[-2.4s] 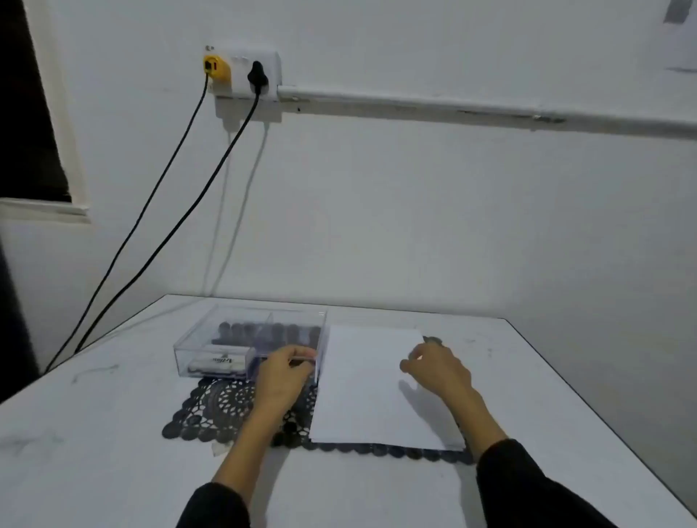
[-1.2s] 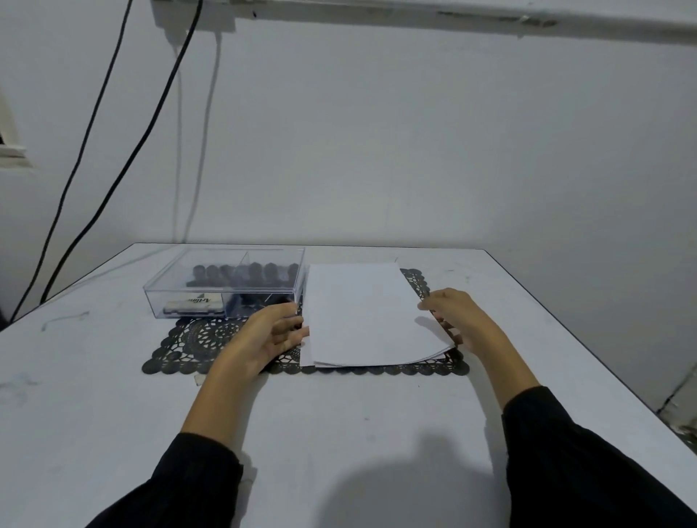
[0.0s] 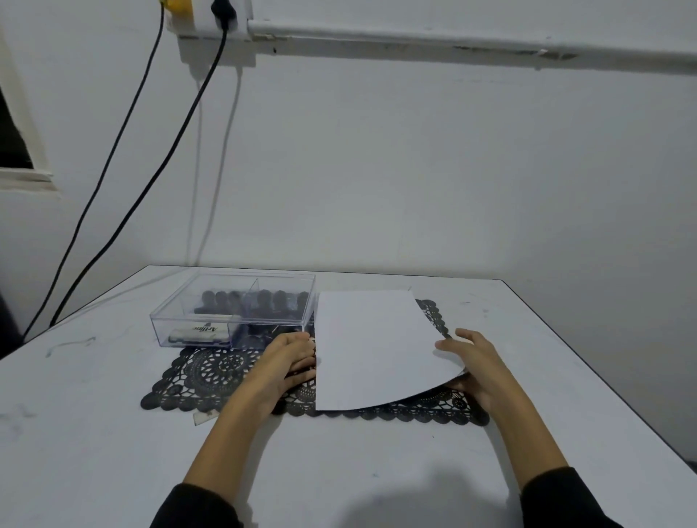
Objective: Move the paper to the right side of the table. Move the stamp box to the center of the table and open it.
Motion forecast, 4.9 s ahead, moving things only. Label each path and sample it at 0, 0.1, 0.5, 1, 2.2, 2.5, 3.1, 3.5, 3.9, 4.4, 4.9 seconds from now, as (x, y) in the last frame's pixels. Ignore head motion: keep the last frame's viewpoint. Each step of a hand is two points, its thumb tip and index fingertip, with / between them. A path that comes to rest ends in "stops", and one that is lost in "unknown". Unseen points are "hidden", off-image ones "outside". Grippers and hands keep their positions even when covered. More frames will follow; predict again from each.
white paper sheets: (376, 346) (375, 347) (384, 354) (390, 391) (391, 426) (392, 433) (375, 403) stops
clear plastic stamp box: (237, 316) (237, 316) (237, 316) (237, 316) (237, 316) (237, 316) (237, 316) (238, 317) (238, 319) (208, 359) (198, 405)
clear plastic lid: (237, 296) (237, 296) (237, 296) (237, 296) (237, 296) (237, 296) (237, 296) (237, 296) (236, 297) (202, 335) (184, 382)
Artline ink pad: (203, 332) (203, 332) (203, 332) (203, 332) (203, 332) (203, 332) (203, 332) (203, 332) (198, 333) (156, 379) (134, 434)
left hand: (312, 342)/(312, 338) (314, 344)/(313, 338) (314, 355)/(318, 345) (328, 407)/(329, 363) (307, 439)/(330, 413) (304, 441)/(300, 443) (146, 301)/(143, 288) (185, 305)/(192, 287) (183, 310)/(189, 290) (140, 347)/(148, 319) (113, 408)/(123, 365)
right hand: (434, 343)/(443, 334) (431, 354)/(434, 352) (447, 385)/(445, 384) (445, 415)/(443, 424) (468, 425)/(459, 416) (474, 436)/(469, 428) (300, 280)/(316, 272) (271, 301)/(294, 276) (269, 306)/(287, 288) (246, 349)/(272, 317) (238, 401)/(267, 355)

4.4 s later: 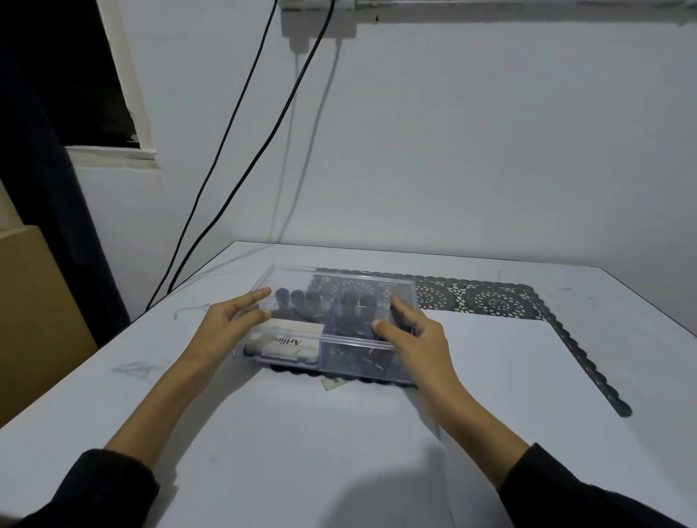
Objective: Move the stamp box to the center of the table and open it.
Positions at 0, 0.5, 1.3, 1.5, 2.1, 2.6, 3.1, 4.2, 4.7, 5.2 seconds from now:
clear plastic stamp box: (330, 329) (329, 371) (329, 372) (329, 372) (329, 372) (329, 372) (330, 356) (340, 295) (339, 294) (337, 300)
clear plastic lid: (332, 305) (331, 347) (340, 321) (348, 286) (340, 302) (339, 303) (339, 303) hidden hidden hidden
Artline ink pad: (285, 344) (277, 393) (277, 392) (277, 392) (277, 392) (277, 392) (277, 374) (304, 305) (305, 304) (301, 312)
black stamp with blue top: hidden (379, 409) (383, 404) (383, 404) (383, 404) (383, 404) (385, 384) (380, 311) (380, 309) (380, 318)
left hand: (274, 313)/(275, 287) (266, 367)/(266, 328) (263, 339)/(272, 298) (284, 292)/(286, 261) (292, 300)/(302, 291) (284, 298)/(290, 280) (272, 331)/(274, 298) (283, 258)/(291, 254) (267, 250)/(286, 260) (268, 258)/(284, 267)
right hand: (374, 321)/(390, 291) (378, 370)/(395, 328) (386, 346)/(403, 301) (387, 299)/(401, 264) (375, 307)/(380, 313) (387, 315)/(394, 282) (387, 348)/(407, 301) (380, 277)/(399, 264) (386, 264)/(391, 273) (383, 274)/(394, 275)

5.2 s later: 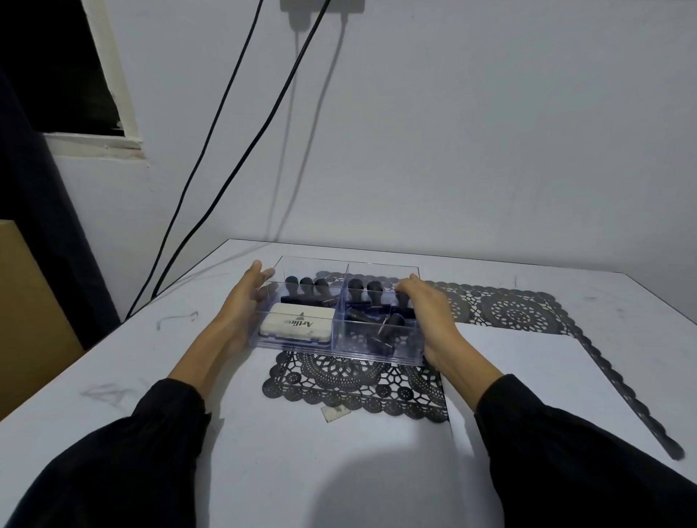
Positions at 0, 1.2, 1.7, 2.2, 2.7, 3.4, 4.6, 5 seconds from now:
clear plastic stamp box: (340, 311) (343, 367) (336, 368) stops
Artline ink pad: (298, 324) (286, 383) (281, 385) (274, 383) (278, 385) (275, 385) (332, 352) (372, 497)
black stamp with blue top: (388, 333) hidden hidden hidden hidden hidden hidden (414, 425)
left hand: (262, 263)/(281, 272) (266, 356)/(281, 323) (267, 364)/(281, 320) (271, 352)/(278, 315) (268, 348)/(277, 315) (270, 343)/(277, 313) (266, 384)/(274, 319) (265, 386)/(274, 316)
right hand: (392, 283)/(405, 285) (336, 333)/(331, 306) (288, 388)/(326, 348) (289, 375)/(323, 360) (314, 325)/(313, 320) (294, 379)/(332, 365) (340, 386)/(362, 330) outside/(400, 453)

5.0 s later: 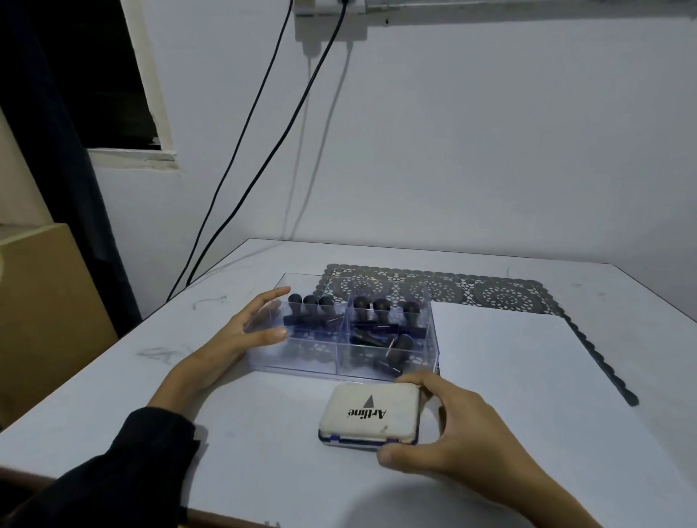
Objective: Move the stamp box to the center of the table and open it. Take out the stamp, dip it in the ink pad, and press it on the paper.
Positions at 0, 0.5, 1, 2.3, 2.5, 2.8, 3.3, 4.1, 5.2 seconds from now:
Artline ink pad: (370, 415) (376, 429) (372, 443) (375, 436) (374, 434) (370, 436) (375, 427) (382, 443) (388, 443)
left hand: (287, 336)/(293, 289) (287, 336)/(292, 289) (295, 387)/(298, 359) (350, 458)/(351, 365) (352, 461)/(351, 363) (351, 465)/(351, 361) (351, 472)/(346, 356) (350, 501)/(346, 365) (296, 328)/(284, 292)
right hand: (380, 455)/(392, 385) (387, 467)/(391, 381) (386, 451)/(388, 384) (383, 470)/(381, 413) (384, 468)/(378, 413) (387, 451)/(381, 412) (416, 355)/(404, 388) (420, 368)/(416, 401) (425, 341)/(428, 294)

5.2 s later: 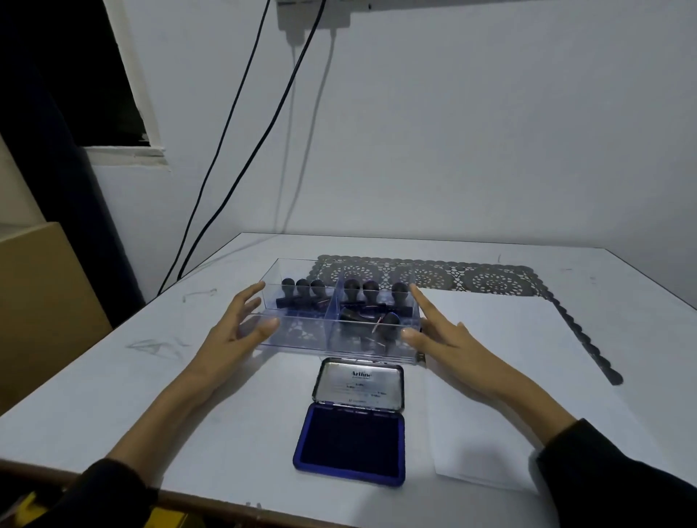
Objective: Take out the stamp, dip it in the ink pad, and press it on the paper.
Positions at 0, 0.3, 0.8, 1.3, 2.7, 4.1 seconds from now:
black stamp with blue top: (383, 332) (383, 327) (385, 325) (386, 324) (391, 317) (360, 402)
left hand: (280, 316)/(269, 281) (281, 310)/(271, 278) (287, 308)/(270, 275) (281, 331)/(235, 266) (342, 453)/(335, 344) (305, 398)/(312, 360)
right hand: (406, 325)/(412, 279) (402, 316)/(406, 276) (405, 314)/(415, 274) (408, 313)/(442, 253) (401, 299)/(384, 298) (339, 385)/(350, 390)

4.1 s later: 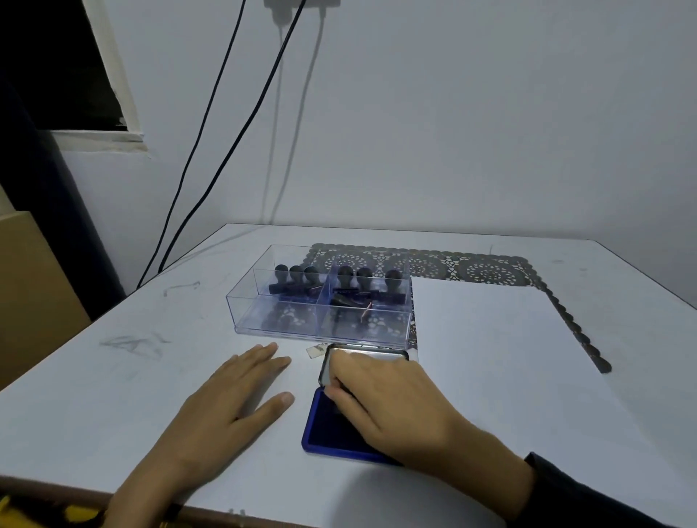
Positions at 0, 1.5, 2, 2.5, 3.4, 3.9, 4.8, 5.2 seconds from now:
black stamp with blue top: (351, 401) (424, 269) (420, 278) (463, 195) (362, 398) (358, 405) (450, 248) (427, 270)
left hand: (293, 398)/(300, 357) (441, 365)/(422, 360) (446, 358)/(431, 343) (443, 333)/(453, 306) (298, 380)/(311, 357) (298, 382)/(311, 357) (450, 342)/(459, 337) (456, 377)/(439, 366)
right hand: (328, 385)/(339, 389) (420, 251)/(426, 259) (415, 258)/(424, 264) (459, 161)/(463, 184) (362, 393)/(353, 388) (341, 384)/(352, 393) (444, 230)/(450, 242) (421, 252)/(429, 262)

